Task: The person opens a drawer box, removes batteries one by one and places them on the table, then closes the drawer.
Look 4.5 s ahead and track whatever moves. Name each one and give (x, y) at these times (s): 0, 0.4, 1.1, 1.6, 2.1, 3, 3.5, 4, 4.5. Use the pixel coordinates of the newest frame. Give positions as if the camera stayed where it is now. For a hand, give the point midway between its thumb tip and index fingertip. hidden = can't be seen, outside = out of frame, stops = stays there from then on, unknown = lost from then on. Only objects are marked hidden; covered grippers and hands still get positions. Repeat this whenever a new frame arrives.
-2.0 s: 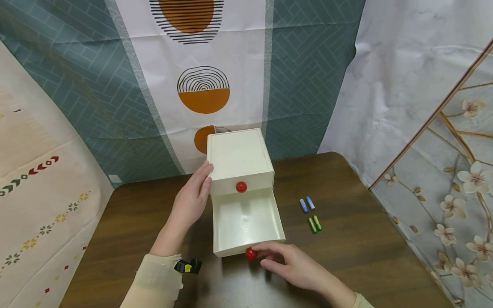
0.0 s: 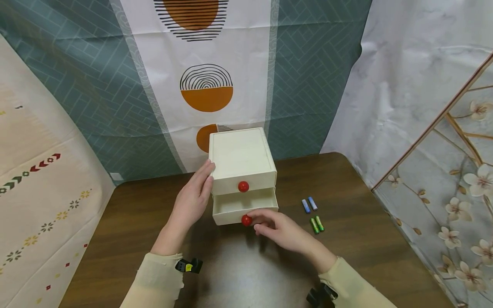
white drawer with red knob: (246, 209) (246, 206) (245, 202) (245, 199) stops
right hand: (248, 224) (248, 217) (247, 207) (247, 204) (247, 202) (251, 204) (249, 212) (248, 214) (246, 215)

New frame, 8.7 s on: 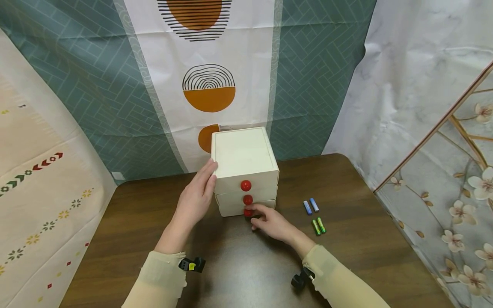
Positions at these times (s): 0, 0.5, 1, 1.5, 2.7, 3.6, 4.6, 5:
white drawer with red knob: (246, 210) (248, 212) (248, 213) (248, 216) (248, 221) (249, 225) (250, 230) (251, 232)
right hand: (246, 215) (247, 219) (247, 222) (247, 227) (248, 239) (250, 251) (250, 261) (251, 265)

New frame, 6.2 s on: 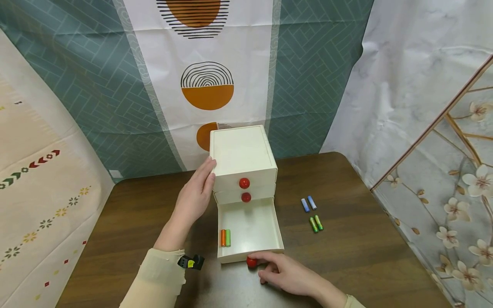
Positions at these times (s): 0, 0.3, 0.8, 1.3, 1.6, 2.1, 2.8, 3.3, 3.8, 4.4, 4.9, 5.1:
right hand: (250, 266) (250, 266) (251, 266) (253, 267) (255, 267) (252, 255) (245, 238) (240, 233) (237, 232) (233, 233) stops

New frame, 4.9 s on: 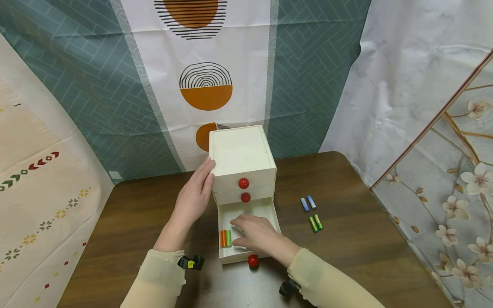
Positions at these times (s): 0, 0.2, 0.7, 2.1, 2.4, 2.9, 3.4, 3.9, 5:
light green battery: (229, 238) (229, 238) (229, 238) (229, 238) (229, 237) (229, 237) (229, 237) (230, 235) (241, 232)

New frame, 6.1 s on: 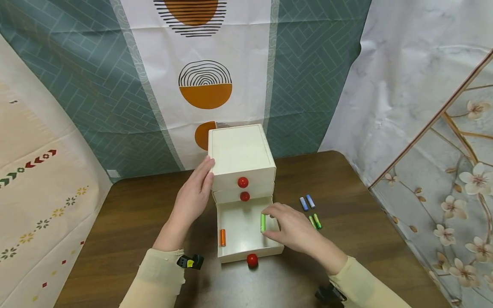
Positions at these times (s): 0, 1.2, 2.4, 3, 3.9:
light green battery: (263, 223) (287, 214) (306, 234) (315, 243) (319, 246)
right hand: (260, 224) (286, 215) (303, 236) (312, 244) (316, 249)

